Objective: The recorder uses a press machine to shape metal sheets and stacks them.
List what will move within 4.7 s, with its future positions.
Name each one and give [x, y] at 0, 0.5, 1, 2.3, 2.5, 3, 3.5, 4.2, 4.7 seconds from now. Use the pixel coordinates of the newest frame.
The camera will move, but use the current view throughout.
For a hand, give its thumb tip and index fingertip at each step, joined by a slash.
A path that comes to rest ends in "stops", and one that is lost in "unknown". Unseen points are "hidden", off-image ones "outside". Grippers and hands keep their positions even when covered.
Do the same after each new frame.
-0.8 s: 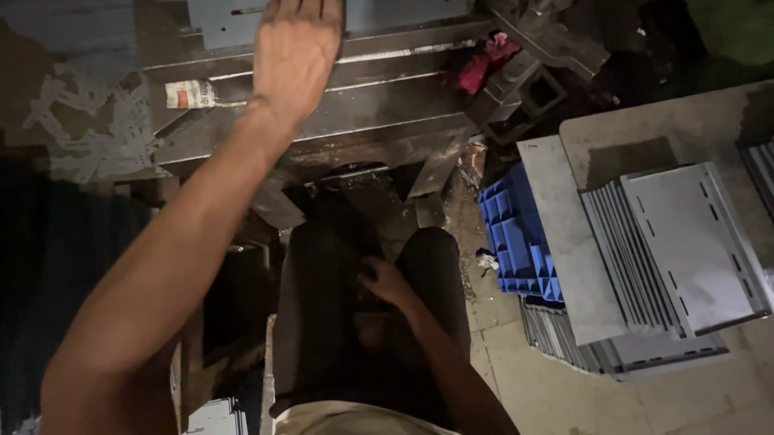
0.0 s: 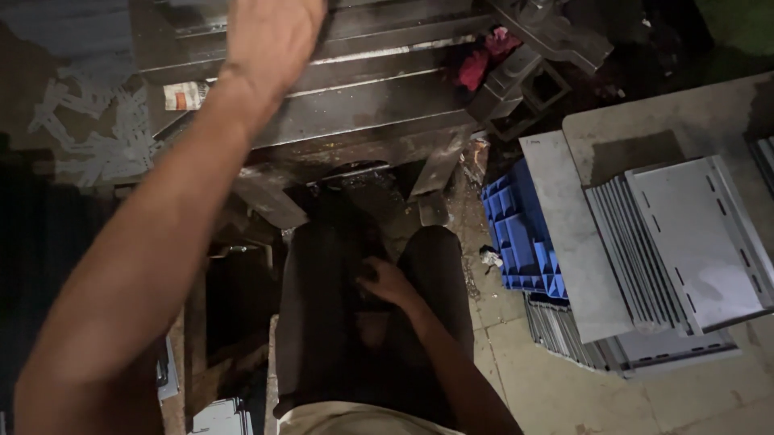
gray slotted metal sheet: hidden hidden hidden hidden hidden outside outside [357, 112] [416, 221]
right hand: [359, 280]/[364, 261] [361, 285]/[365, 266] [361, 280]/[366, 261] [381, 258]/[378, 251] [390, 252]/[389, 248] [402, 251]/[395, 250] [314, 80]/[329, 54] [386, 166]/[351, 142] [435, 282]/[429, 254]

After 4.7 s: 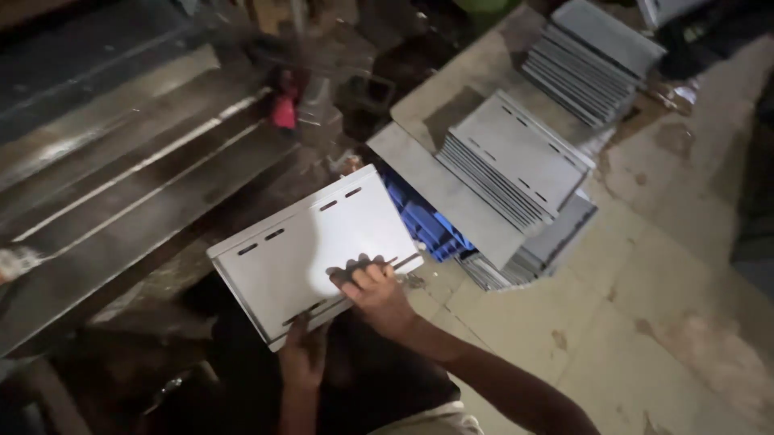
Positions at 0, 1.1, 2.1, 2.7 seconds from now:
gray slotted metal sheet: [316, 255] [340, 280] stops
left hand: [301, 317]/[298, 303] [319, 328]/[315, 318] [322, 327]/[318, 314] [325, 324]/[321, 310]
right hand: [353, 295]/[333, 275] [411, 239]/[409, 232] [416, 244]/[413, 240] [421, 253]/[419, 238]

